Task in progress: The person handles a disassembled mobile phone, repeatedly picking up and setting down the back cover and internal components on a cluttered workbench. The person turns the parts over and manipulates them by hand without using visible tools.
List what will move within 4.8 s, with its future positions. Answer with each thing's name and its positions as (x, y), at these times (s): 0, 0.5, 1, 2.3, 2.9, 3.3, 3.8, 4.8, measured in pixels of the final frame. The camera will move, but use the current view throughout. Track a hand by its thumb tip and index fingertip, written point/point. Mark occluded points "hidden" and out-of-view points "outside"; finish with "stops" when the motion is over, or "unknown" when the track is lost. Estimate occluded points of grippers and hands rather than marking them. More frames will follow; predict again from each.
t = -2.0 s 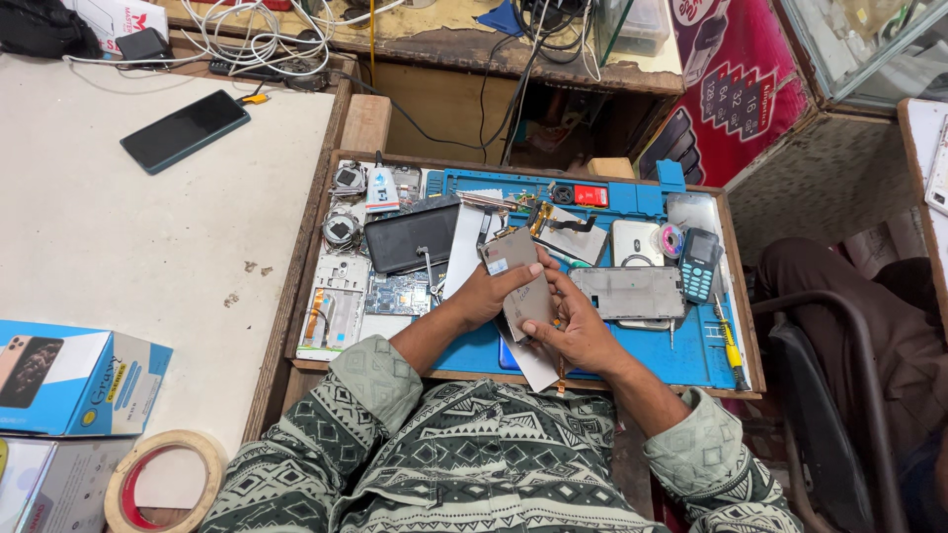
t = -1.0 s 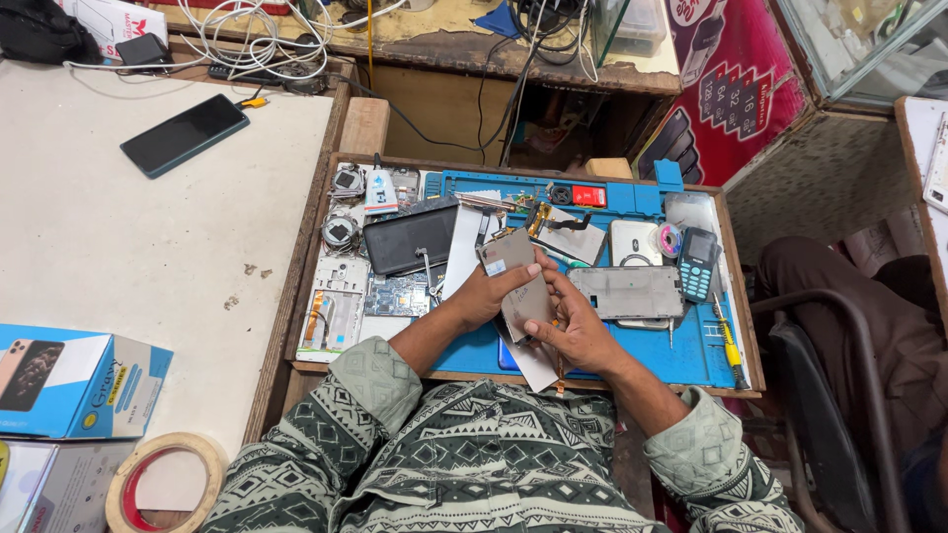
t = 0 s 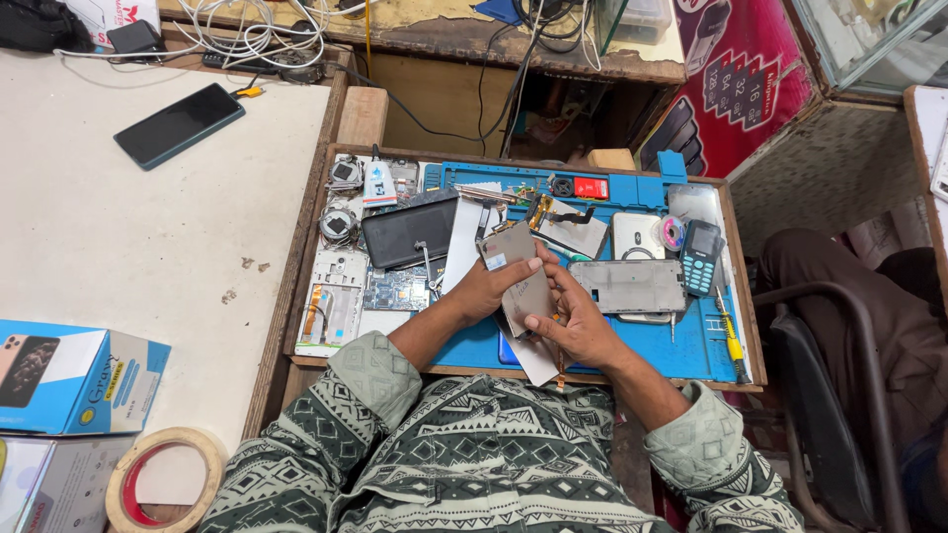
right hand: (528, 321)/(529, 266) (531, 322)/(538, 253) (530, 322)/(535, 252) (529, 322)/(541, 251) (533, 326)/(542, 253) (557, 306)/(536, 262) (542, 312)/(541, 253) (533, 317)/(539, 252)

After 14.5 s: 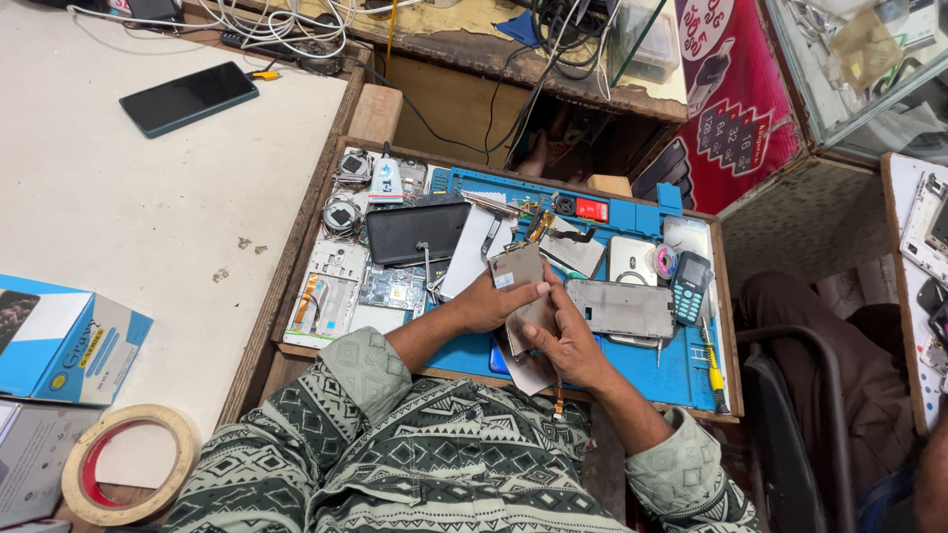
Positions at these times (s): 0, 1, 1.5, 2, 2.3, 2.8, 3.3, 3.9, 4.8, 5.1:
left hand: (542, 288)/(549, 279) (543, 288)/(551, 285) (543, 289)/(551, 285) (540, 270)/(546, 265) (543, 283)/(538, 254) stops
right hand: (525, 328)/(541, 262) (525, 329)/(537, 262) (524, 329)/(541, 264) (543, 316)/(540, 276) (533, 319)/(554, 272) (520, 329)/(556, 267) stops

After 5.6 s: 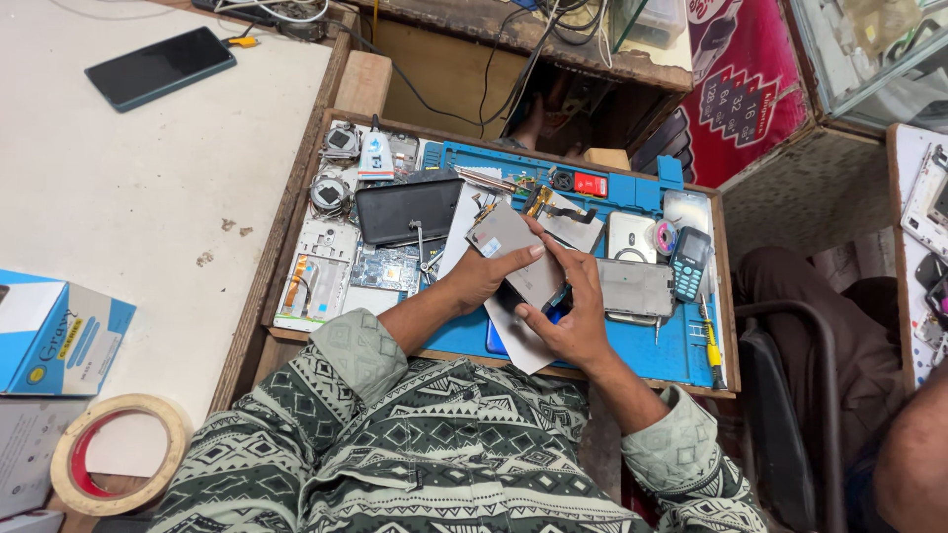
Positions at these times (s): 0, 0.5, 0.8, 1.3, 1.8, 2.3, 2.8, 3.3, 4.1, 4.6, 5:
phone display panel with grey metal back: (517, 258) (513, 254) (513, 254) (514, 253) (517, 256) (526, 244) (513, 243) (504, 247) (500, 249) (519, 266) (519, 273)
left hand: (535, 251)/(536, 231) (529, 245)/(532, 227) (527, 242)/(534, 225) (529, 245)/(539, 224) (531, 250)/(543, 223) (533, 243)/(549, 229) (515, 233)/(536, 221) (506, 224)/(537, 237) (507, 227)/(532, 220) (504, 226)/(548, 250) (519, 237)/(550, 264)
right hand: (518, 310)/(547, 238) (518, 306)/(546, 240) (518, 307)/(548, 240) (534, 296)/(556, 242) (563, 274)/(567, 244) (572, 273)/(574, 242) (562, 272)/(564, 232) (550, 285)/(553, 255) (545, 284)/(547, 270) (521, 332)/(550, 240) (522, 339)/(538, 251)

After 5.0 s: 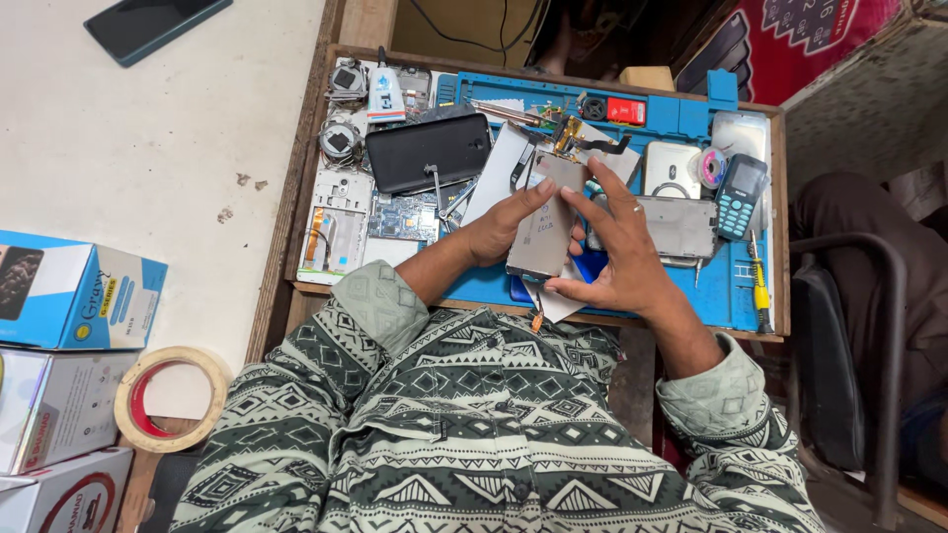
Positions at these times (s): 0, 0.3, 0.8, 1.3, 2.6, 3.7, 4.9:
left hand: (544, 177)/(582, 205) (545, 178)/(581, 205) (540, 173)/(584, 198) (534, 170)/(583, 198) (536, 173)/(583, 204) (516, 169)/(578, 196) (557, 222)/(580, 193)
right hand: (549, 287)/(565, 192) (546, 287)/(564, 196) (543, 286)/(566, 202) (546, 295)/(574, 194) (548, 282)/(568, 188) (542, 274)/(566, 197) (538, 255)/(567, 204)

